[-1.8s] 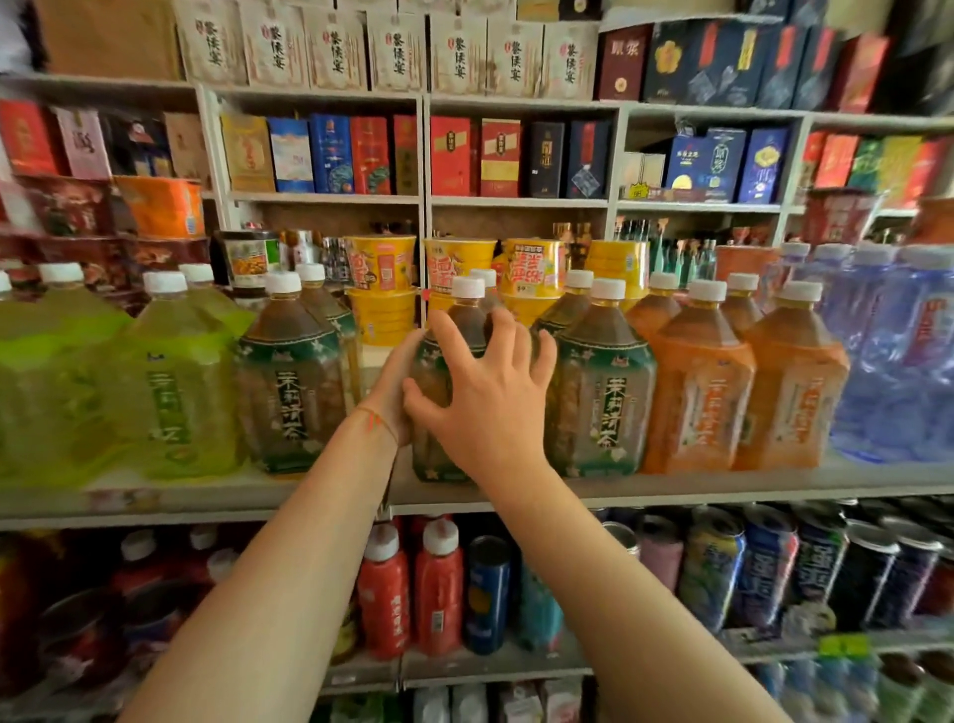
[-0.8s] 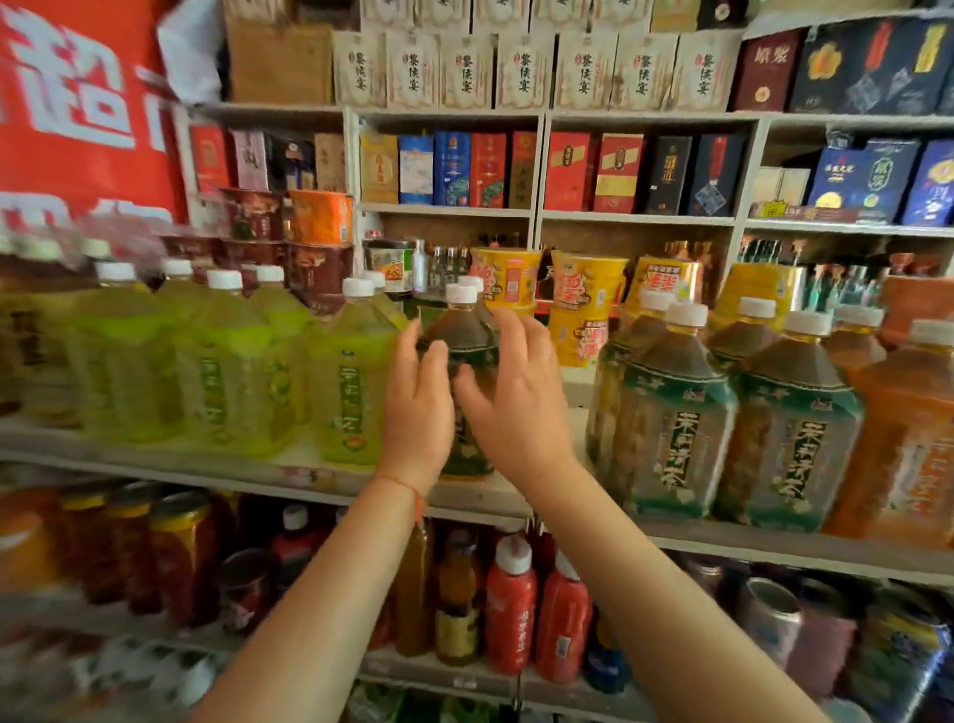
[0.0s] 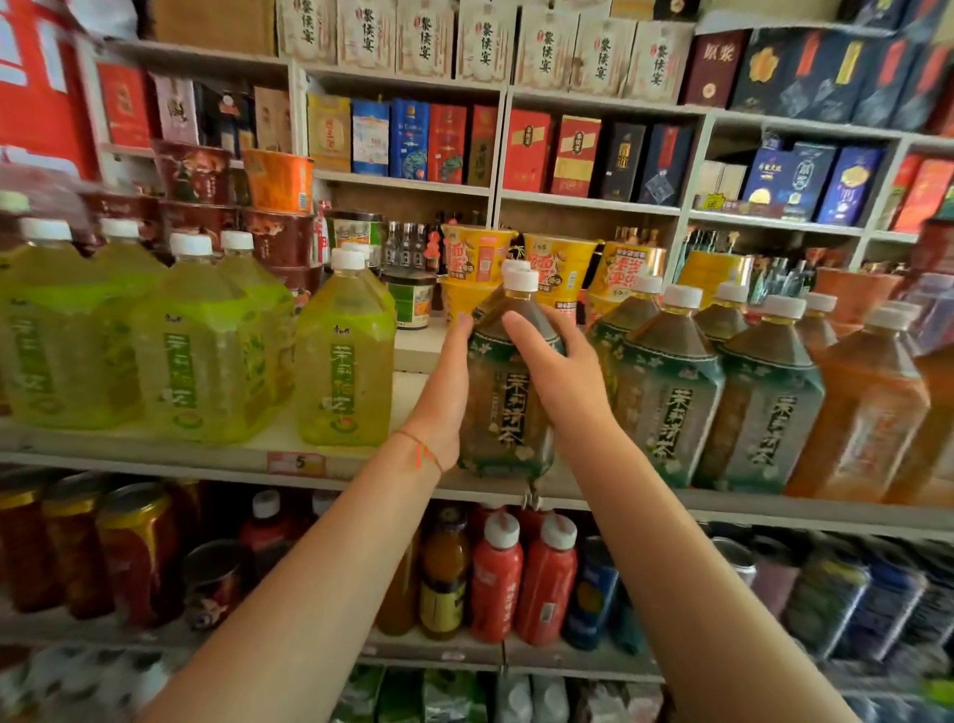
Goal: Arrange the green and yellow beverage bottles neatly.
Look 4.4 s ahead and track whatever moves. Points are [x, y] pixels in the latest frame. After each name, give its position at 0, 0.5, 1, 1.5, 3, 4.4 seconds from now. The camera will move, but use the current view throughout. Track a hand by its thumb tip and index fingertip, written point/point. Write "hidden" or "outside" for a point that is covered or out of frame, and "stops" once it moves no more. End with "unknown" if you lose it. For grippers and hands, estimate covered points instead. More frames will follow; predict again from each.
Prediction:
pair of dark green tea bottles: [510, 385] [538, 388] [552, 388] stops
pair of light green tea bottles: [344, 355] [344, 355] [344, 355] [339, 357] [417, 377] [488, 383]
left hand: [473, 316]/[520, 336] [510, 332]/[546, 328] [478, 317]/[509, 321] [322, 289]/[353, 289] [394, 313]/[439, 334] [162, 284]/[197, 290]
right hand: [504, 311]/[527, 297] [509, 346]/[533, 291] [510, 318]/[550, 261] [291, 314]/[315, 237] [426, 302]/[473, 299] [195, 284]/[261, 270]

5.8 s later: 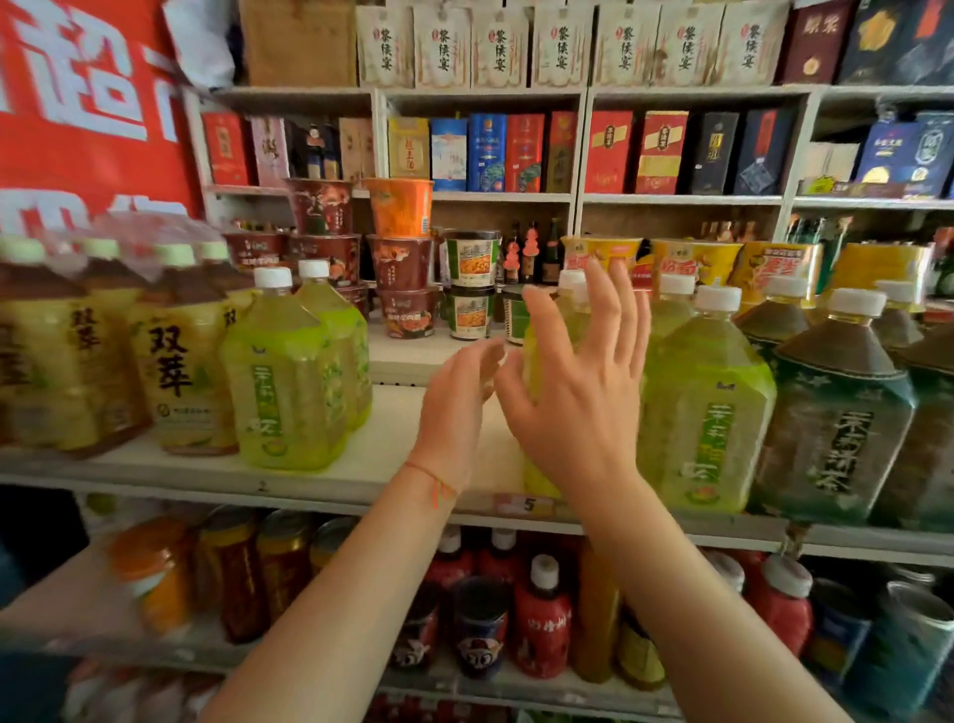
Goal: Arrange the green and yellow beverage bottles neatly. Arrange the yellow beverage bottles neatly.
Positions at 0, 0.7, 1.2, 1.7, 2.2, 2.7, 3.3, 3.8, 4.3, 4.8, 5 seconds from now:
pair of light green tea bottles: [289, 376] [290, 376] [344, 382] [438, 392] [443, 396] [464, 394] stops
pair of yellow tea bottles: [186, 358] [186, 358] [186, 358] [186, 358] [186, 358] [203, 352] [242, 362] [329, 376] [385, 384] [446, 382] [446, 382]
pair of yellow tea bottles: [52, 355] [52, 355] [52, 355] [52, 355] [52, 355] [52, 355] [52, 355] [52, 355] [52, 355] [83, 352] [92, 357]
left hand: [488, 340]/[521, 341] [245, 316]/[308, 332] [304, 327]/[367, 341] [401, 339]/[459, 347] [401, 334]/[453, 333] [131, 308]/[136, 286] [152, 294]/[221, 312] [248, 306]/[313, 331] [312, 321]/[351, 321] outside outside/[59, 307]
right hand: [521, 346]/[537, 299] [252, 338]/[335, 316] [297, 341]/[387, 321] [393, 347]/[425, 305] [411, 343]/[445, 293] [151, 336]/[219, 296] [149, 316]/[245, 293] [232, 334]/[299, 260] [285, 337]/[311, 289] [29, 361]/[106, 305] outside/[100, 300]

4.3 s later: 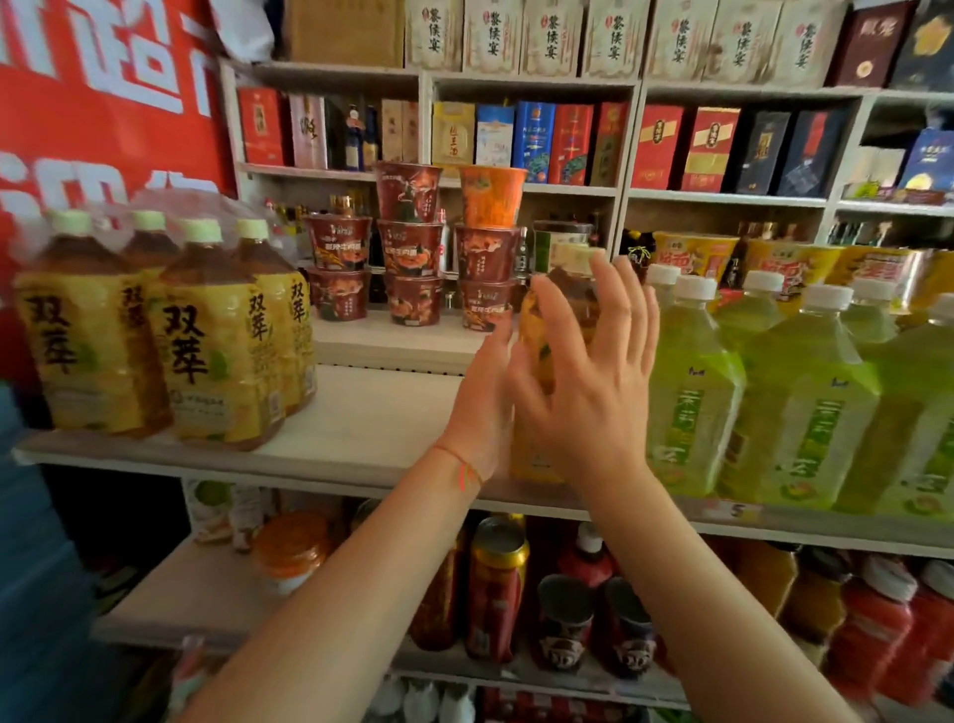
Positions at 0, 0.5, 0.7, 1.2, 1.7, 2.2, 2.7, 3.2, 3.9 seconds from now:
pair of yellow tea bottles: [549, 380] [612, 381] stops
pair of yellow tea bottles: [221, 343] [239, 340] [242, 345] [315, 350] [463, 368] [518, 368] stops
pair of yellow tea bottles: [92, 332] [92, 332] [92, 332] [92, 332] [92, 332] [92, 332] [107, 331] [166, 338] [361, 356]
left hand: [536, 317]/[558, 317] [169, 292]/[151, 267] [153, 273]/[222, 292] [227, 287]/[294, 309] [400, 300]/[466, 319] [350, 318]/[364, 300] [5, 257]/[103, 286] [92, 277]/[175, 307] [312, 293]/[373, 302]
right hand: [524, 333]/[544, 284] [216, 349]/[279, 291] [176, 340]/[261, 285] [237, 334]/[329, 286] [414, 305]/[440, 272] [362, 314]/[368, 256] [56, 345]/[151, 282] [91, 325]/[198, 281] [316, 322]/[344, 269]

